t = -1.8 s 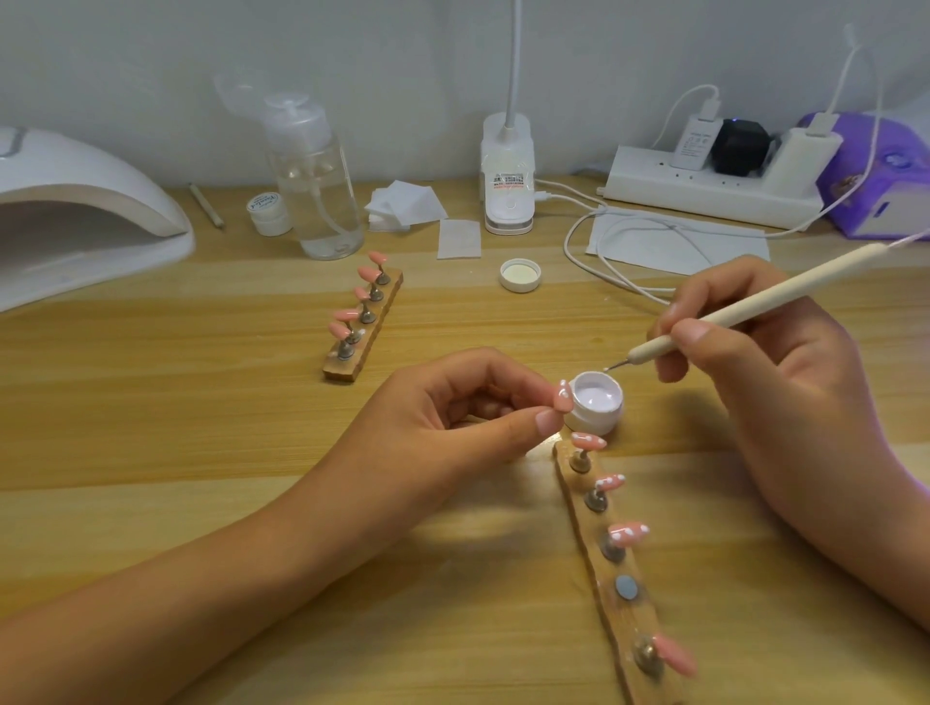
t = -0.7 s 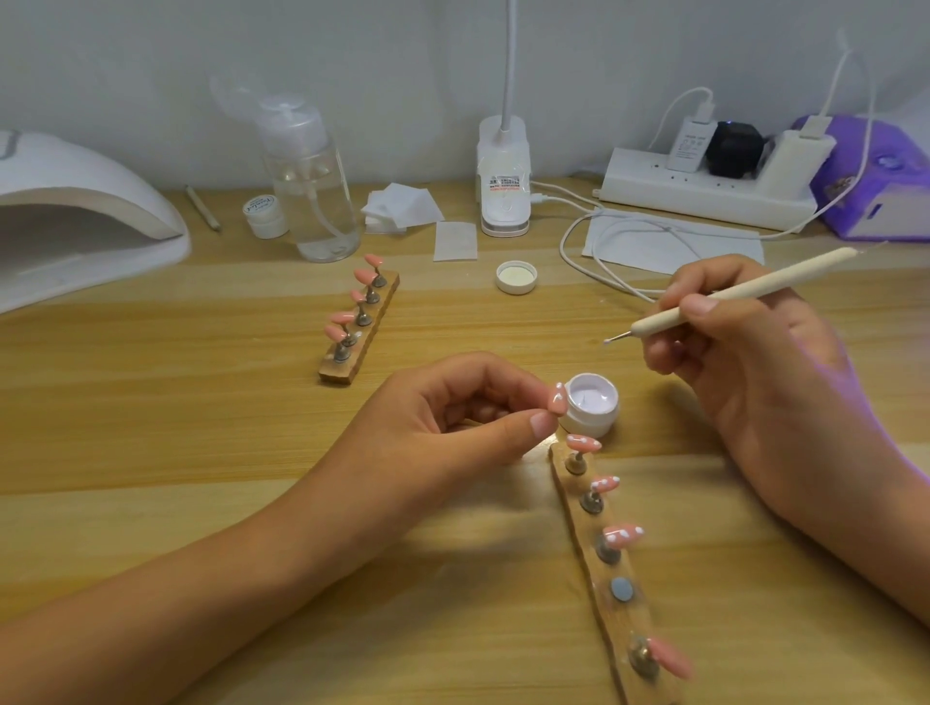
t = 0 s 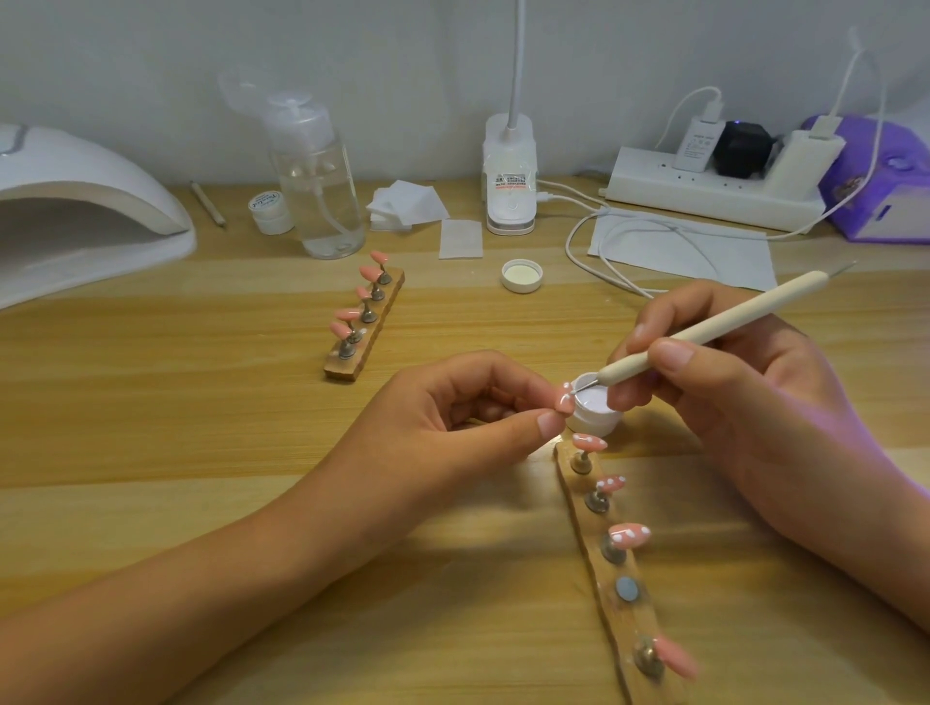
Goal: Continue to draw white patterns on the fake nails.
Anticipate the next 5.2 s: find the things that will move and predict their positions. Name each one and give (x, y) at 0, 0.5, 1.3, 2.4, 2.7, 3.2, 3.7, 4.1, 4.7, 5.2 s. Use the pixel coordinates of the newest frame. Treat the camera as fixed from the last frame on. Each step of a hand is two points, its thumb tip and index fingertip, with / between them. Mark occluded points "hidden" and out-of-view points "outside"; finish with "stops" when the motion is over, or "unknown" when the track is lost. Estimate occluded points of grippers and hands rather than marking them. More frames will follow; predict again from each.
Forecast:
cream dotting tool: (713, 326) (712, 327) (708, 330) (759, 307) (718, 326) (713, 326) (746, 301) (722, 327) (712, 335) (716, 336)
right hand: (662, 349)/(640, 346) (674, 341)/(634, 345) (677, 344)/(638, 348) (684, 334)/(673, 337) (630, 366)/(633, 372) (625, 363)/(627, 369) (696, 322)/(676, 323) (689, 347)/(645, 351) (672, 355)/(631, 358) (653, 363)/(634, 363)

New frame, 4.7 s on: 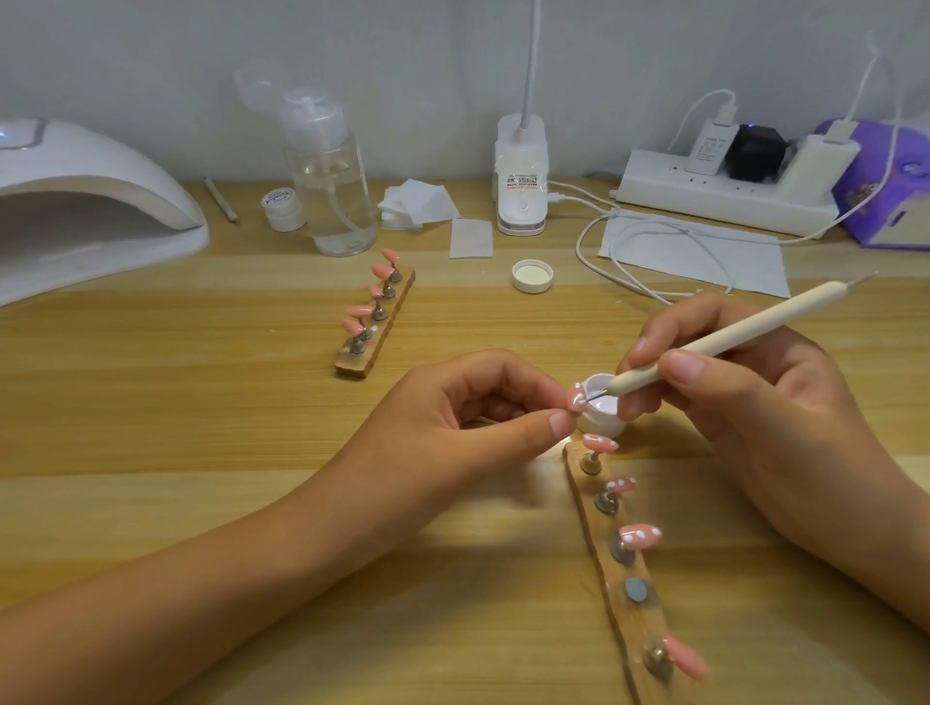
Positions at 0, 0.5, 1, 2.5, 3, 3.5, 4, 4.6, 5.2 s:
cream dotting tool: (728, 337) (731, 338) (730, 339) (730, 332) (733, 329) (767, 292) (765, 294) (754, 322) (742, 304)
pink fake nail on a metal stand: (578, 398) (578, 398) (578, 399) (581, 413) (580, 409) (602, 432) (671, 600) (648, 577) (648, 577)
pink fake nail on a metal stand: (679, 658) (679, 658) (679, 658) (679, 658) (679, 658) (679, 658) (679, 658) (680, 656) (626, 507)
left hand: (575, 430)/(589, 415) (575, 430)/(590, 413) (576, 431)/(593, 415) (580, 440)/(594, 423) (572, 436)/(590, 418) (609, 467)/(608, 453) (656, 566)/(630, 558) (642, 627)/(642, 629) (602, 539)/(627, 551)
right hand: (687, 357)/(645, 359) (666, 364)/(648, 364) (675, 366)/(654, 368) (676, 355)/(649, 360) (676, 350)/(649, 354) (715, 300)/(695, 303) (713, 306)/(692, 303) (662, 335)/(644, 340) (663, 327)/(652, 345)

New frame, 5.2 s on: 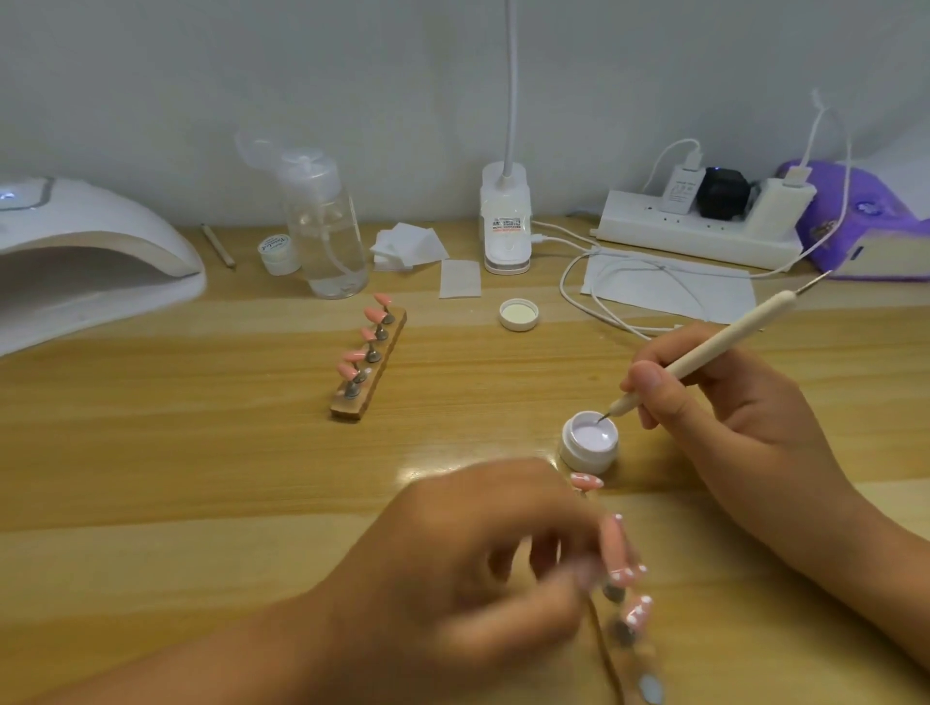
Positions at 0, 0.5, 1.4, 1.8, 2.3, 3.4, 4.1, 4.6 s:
cream dotting tool: (708, 350) (675, 372) (740, 350) (722, 368) (709, 371) (699, 374) (699, 375) (740, 354)
pink fake nail on a metal stand: (612, 547) (552, 429) (560, 439) (562, 444) stops
left hand: (592, 577)/(615, 589) (544, 449)/(566, 439) (565, 474)/(572, 453) (566, 475)/(577, 462) (561, 470)/(577, 452) stops
right hand: (639, 371)/(630, 388) (614, 396)/(608, 410) (677, 386)/(665, 373) (679, 391)/(641, 380) (669, 395)/(644, 380) (660, 396)/(631, 384) (665, 400)/(635, 388) (652, 368)/(648, 384)

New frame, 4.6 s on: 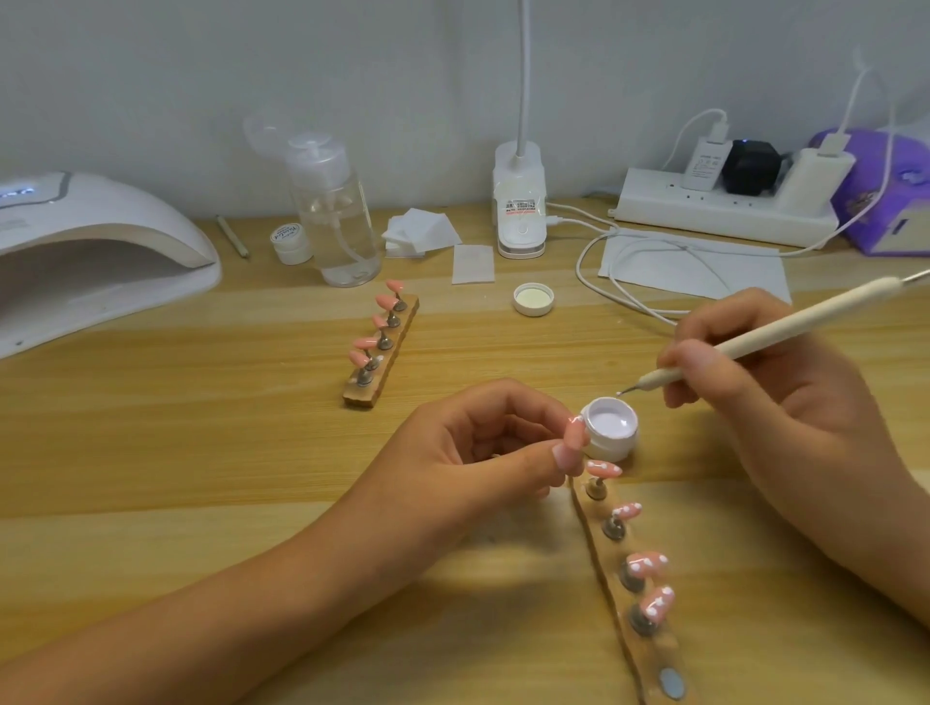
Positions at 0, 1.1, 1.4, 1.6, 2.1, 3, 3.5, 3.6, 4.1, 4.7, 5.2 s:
cream dotting tool: (770, 333) (749, 329) (732, 355) (724, 359) (720, 362) (720, 363) (730, 347) (723, 354) (749, 330) (734, 361) (723, 369)
left hand: (581, 460)/(599, 441) (576, 459)/(592, 449) (572, 459)/(584, 456) (575, 463)/(589, 456) (576, 462)/(590, 455) (575, 464)/(590, 455) (583, 466)/(588, 457) (582, 467)/(586, 454) (573, 459)/(584, 448) (578, 463)/(590, 454) (576, 464)/(577, 456)
right hand: (674, 350)/(669, 367) (691, 351)/(690, 346) (694, 370)/(657, 367) (685, 375)/(649, 371) (680, 378)/(648, 377) (682, 383)/(643, 377) (625, 375)/(650, 387) (630, 383)/(643, 398) (673, 347)/(668, 365) (699, 376)/(659, 380) (689, 386)/(652, 387)

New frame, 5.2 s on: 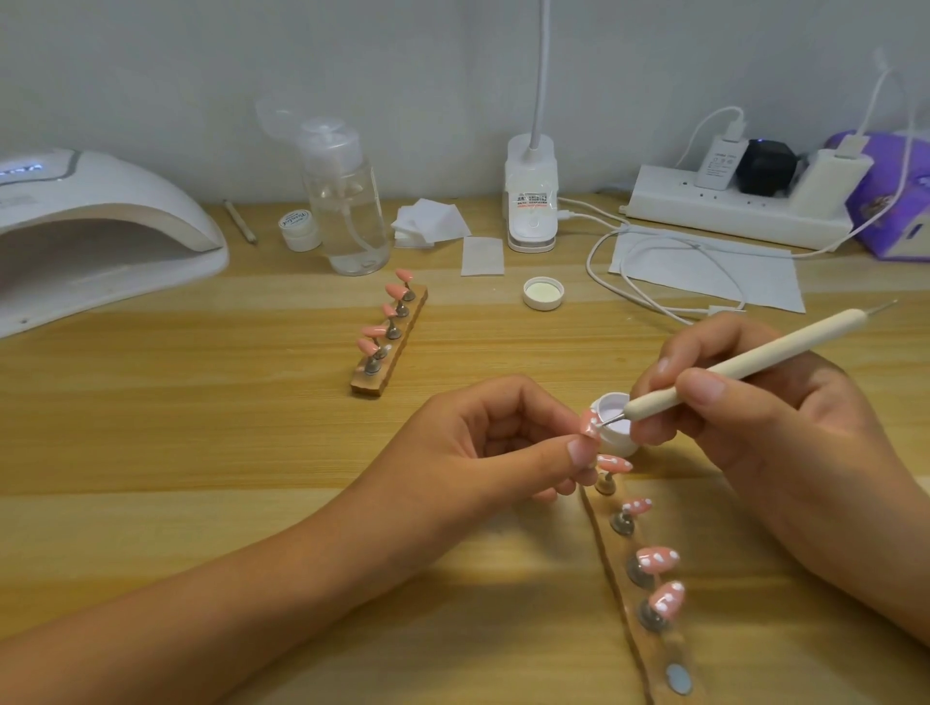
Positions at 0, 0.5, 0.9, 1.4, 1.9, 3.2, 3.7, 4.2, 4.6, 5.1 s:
cream dotting tool: (745, 365) (743, 366) (756, 353) (722, 354) (776, 315) (742, 362) (744, 362) (730, 351) (712, 356) (797, 314)
right hand: (711, 380)/(669, 382) (713, 387)/(670, 387) (723, 376)/(684, 364) (647, 376)/(648, 394) (729, 315)/(711, 336) (706, 388)/(670, 381) (710, 386)/(672, 381) (650, 373)/(653, 389) (647, 379)/(644, 397) (729, 320)/(730, 330)

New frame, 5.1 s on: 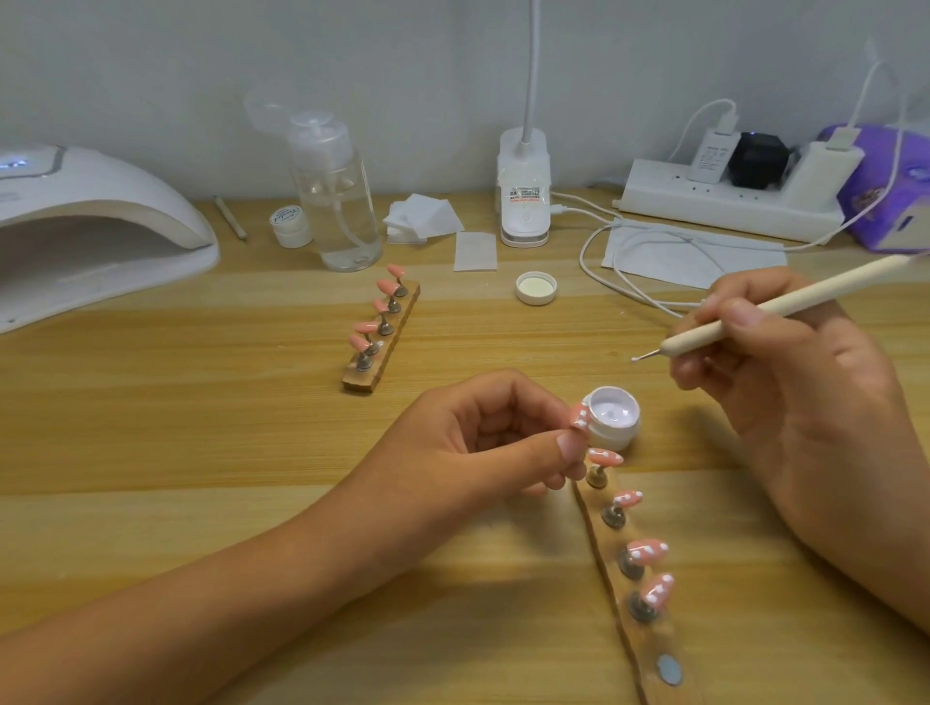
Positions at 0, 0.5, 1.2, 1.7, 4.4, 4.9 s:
cream dotting tool: (785, 305) (738, 343) (729, 347) (740, 344) (705, 398) (705, 398)
wooden holder strip with dotted nails: (628, 568) (628, 568) (628, 568) (628, 568) hidden outside
left hand: (580, 452)/(593, 443) (580, 451)/(590, 446) (578, 452)/(583, 444) (578, 452)/(586, 446) (633, 619)/(607, 621) outside
right hand: (718, 313)/(719, 323) (708, 358)/(682, 353) (697, 362)/(669, 356) (717, 358)/(680, 353) unknown

